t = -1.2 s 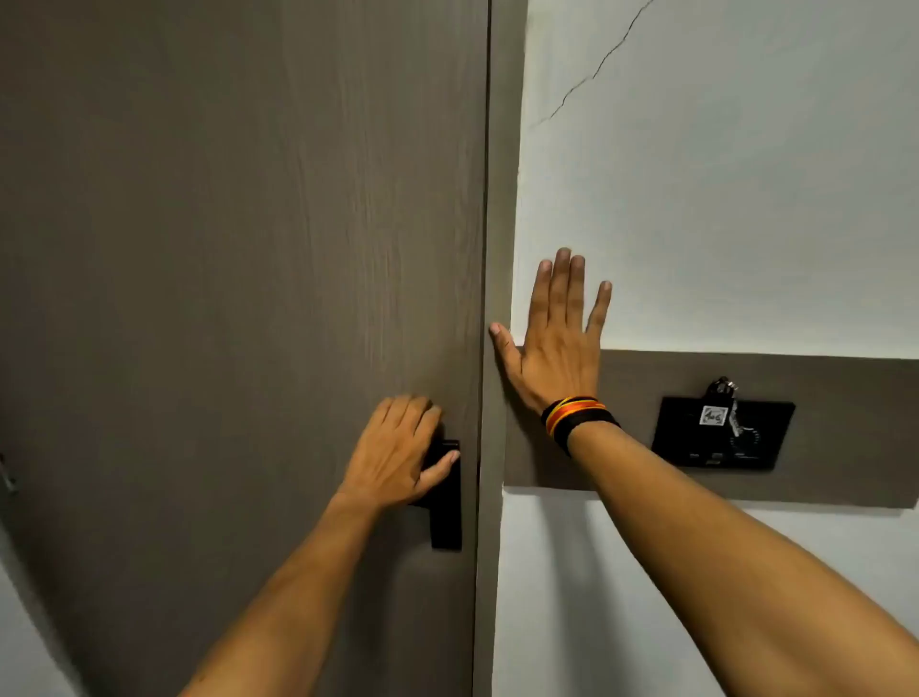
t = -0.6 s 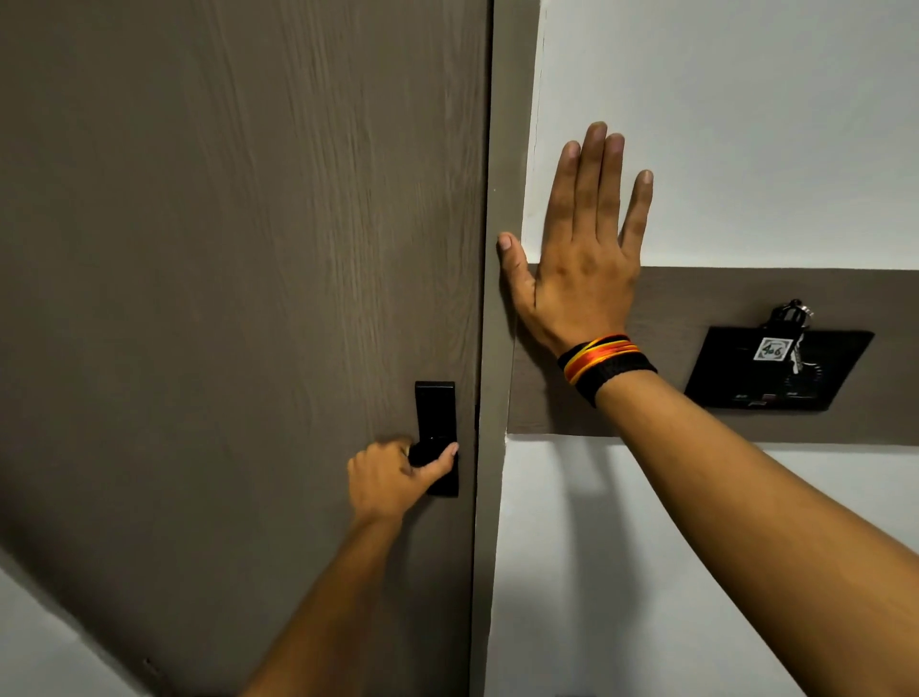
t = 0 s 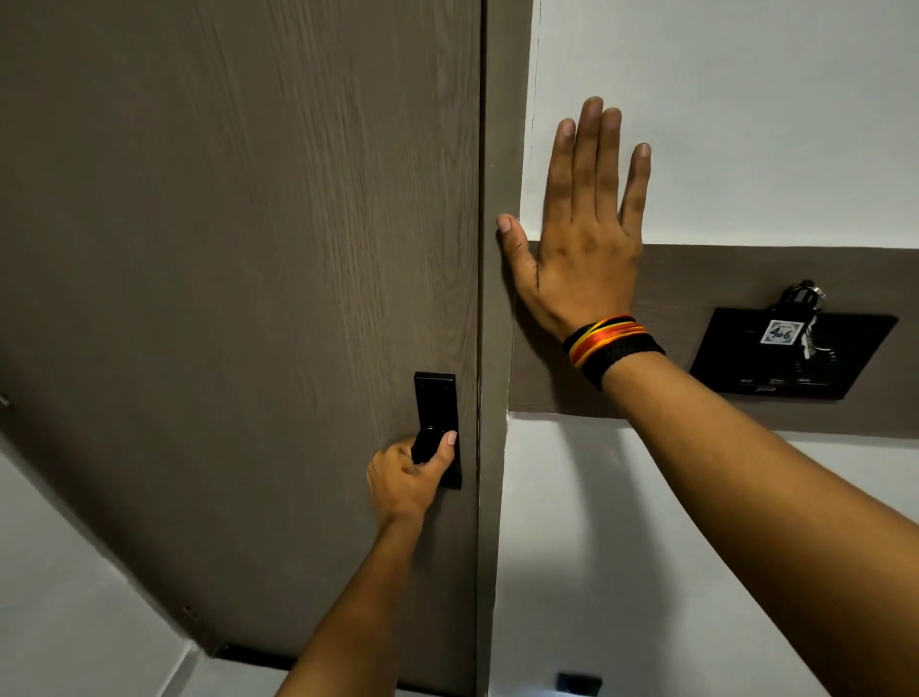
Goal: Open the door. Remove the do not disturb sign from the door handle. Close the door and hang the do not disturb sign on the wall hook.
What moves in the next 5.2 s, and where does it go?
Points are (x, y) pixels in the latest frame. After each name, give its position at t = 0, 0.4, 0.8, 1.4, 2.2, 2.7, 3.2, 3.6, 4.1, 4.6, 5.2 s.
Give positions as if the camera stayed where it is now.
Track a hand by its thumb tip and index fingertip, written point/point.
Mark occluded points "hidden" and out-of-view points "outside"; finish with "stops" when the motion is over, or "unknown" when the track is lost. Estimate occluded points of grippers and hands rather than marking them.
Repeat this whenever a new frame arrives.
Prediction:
brown wooden door with black handle: (273, 316) (225, 334) (162, 390) outside (27, 506) (26, 508) (0, 489) (70, 470) (157, 390) (222, 350) (273, 324)
white do not disturb sign: hidden hidden (441, 618) hidden hidden outside (256, 597) (286, 538) (442, 421) (647, 395) (657, 348)
left hand: (453, 434)/(422, 477) (431, 489)/(383, 532) (349, 616)/(287, 627) outside outside outside outside outside (333, 657)/(233, 668) (425, 509)/(369, 543) (449, 431)/(413, 471)
right hand: (510, 203)/(581, 123) (527, 395)/(522, 368) (433, 569)/(418, 552) outside outside (294, 668)/(299, 696) (241, 543)/(205, 488) (282, 477)/(316, 464) (467, 370)/(485, 354) (619, 302)/(652, 294) (661, 253)/(679, 257)

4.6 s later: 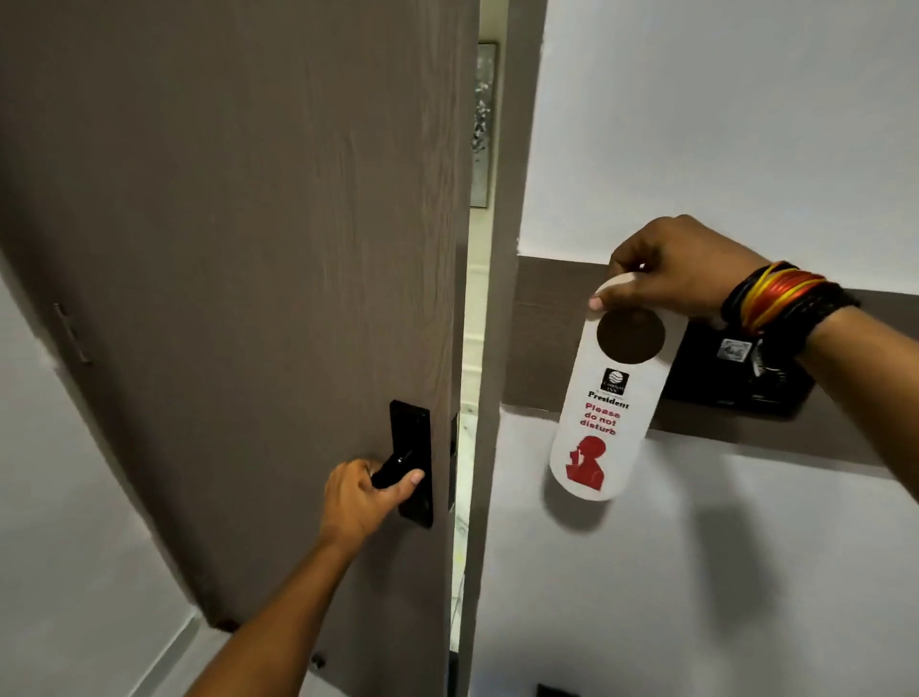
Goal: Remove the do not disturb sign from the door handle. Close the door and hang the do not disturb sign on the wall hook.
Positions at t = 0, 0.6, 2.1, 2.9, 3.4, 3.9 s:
brown wooden door with black handle: (273, 316) (312, 305) (287, 283) (287, 283) hidden hidden
white do not disturb sign: (610, 391) (624, 353) (588, 371) outside outside outside
left hand: (418, 475)/(367, 497) (448, 418)/(413, 450) (552, 377)/(558, 380) outside outside outside
right hand: (586, 308)/(615, 304) (625, 272)/(641, 277) (605, 272)/(614, 287) outside outside outside

